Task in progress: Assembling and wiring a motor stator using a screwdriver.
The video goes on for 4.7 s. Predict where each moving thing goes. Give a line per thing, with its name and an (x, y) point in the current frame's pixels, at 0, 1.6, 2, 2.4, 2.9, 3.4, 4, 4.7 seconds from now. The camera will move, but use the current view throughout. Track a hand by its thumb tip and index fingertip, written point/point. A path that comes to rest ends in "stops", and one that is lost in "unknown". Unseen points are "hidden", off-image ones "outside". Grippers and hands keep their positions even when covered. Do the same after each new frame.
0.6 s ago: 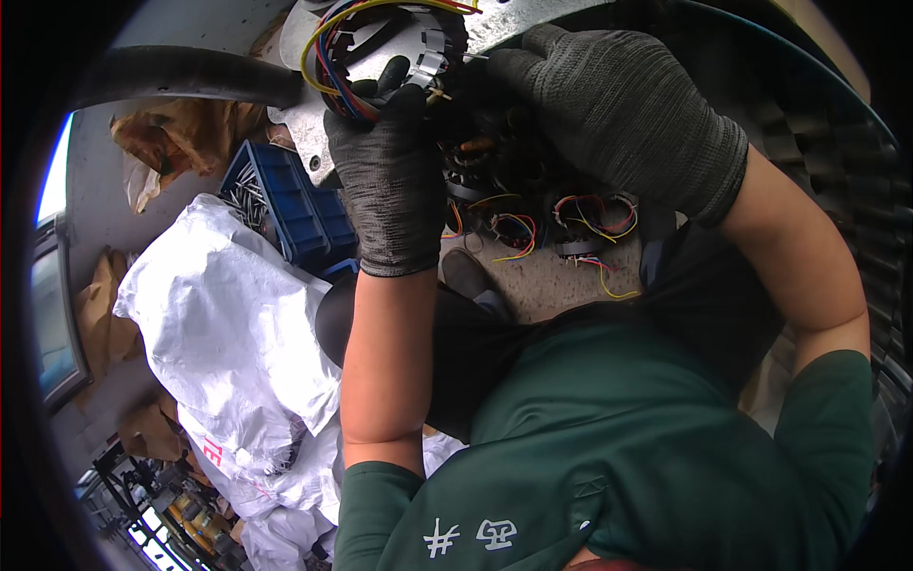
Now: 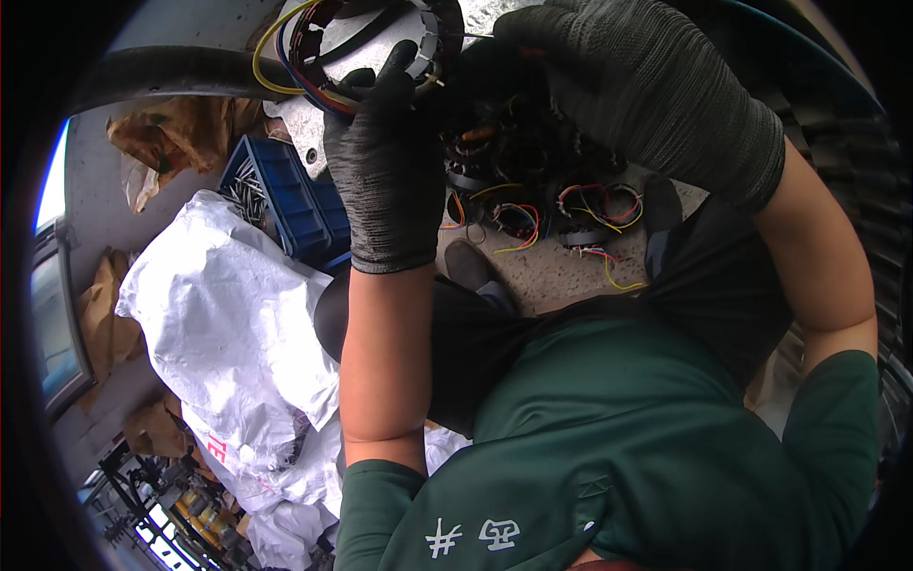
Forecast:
ring-shaped motor stator with colored wires: (374, 40) (382, 32) (376, 38) (378, 38) (355, 37) (357, 43) (361, 47) (352, 42)
orange-handled screwdriver: (525, 49) (483, 31) (518, 43) (491, 39) (512, 52) (524, 44) (560, 27) (543, 48)
left hand: (426, 90)/(411, 58) (417, 74)/(386, 53) (423, 74)/(363, 64) (411, 79)/(358, 64) (398, 72)/(372, 56) (390, 76)/(376, 61) (378, 87)/(375, 61) (365, 83)/(338, 47)
right hand: (567, 73)/(535, 47) (555, 89)/(536, 57) (556, 73)/(503, 30) (555, 73)/(486, 40) (525, 65)/(496, 43) (557, 60)/(506, 29) (600, 51)/(549, 9) (645, 108)/(566, 40)

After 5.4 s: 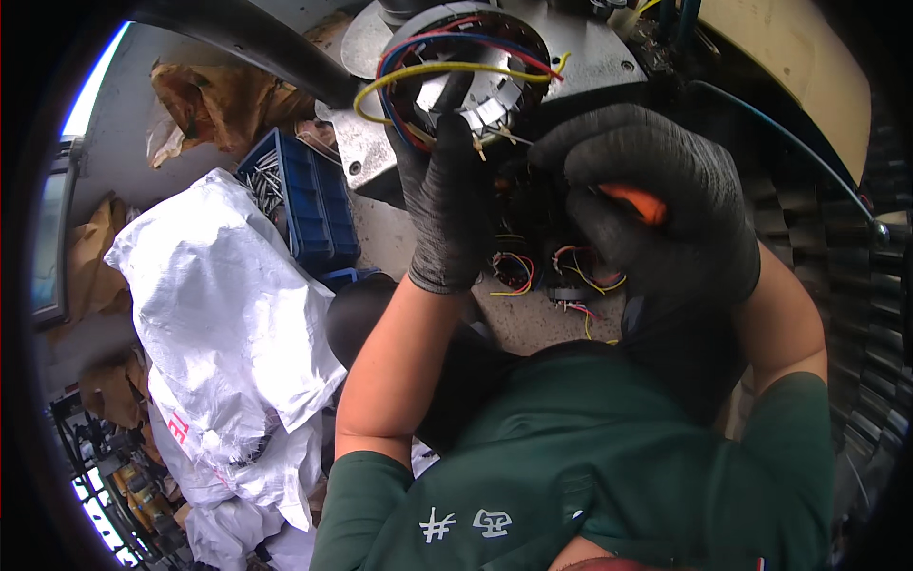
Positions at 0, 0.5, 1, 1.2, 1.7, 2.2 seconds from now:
ring-shaped motor stator with colored wires: (464, 79) (459, 82) (446, 84) (451, 88) (440, 88) (470, 89)
orange-handled screwdriver: (578, 171) (522, 161) (561, 174) (554, 178) (568, 137) (513, 151)
left hand: (454, 115)/(435, 72) (468, 122)/(438, 79) (461, 127)/(449, 82) (466, 130)/(440, 92) (463, 136)/(447, 100) (479, 133)/(453, 94)
right hand: (595, 194)/(580, 166) (538, 229)/(522, 207) (553, 212)/(552, 189) (554, 213)/(549, 192) (561, 156)/(563, 128) (527, 224)/(519, 205)

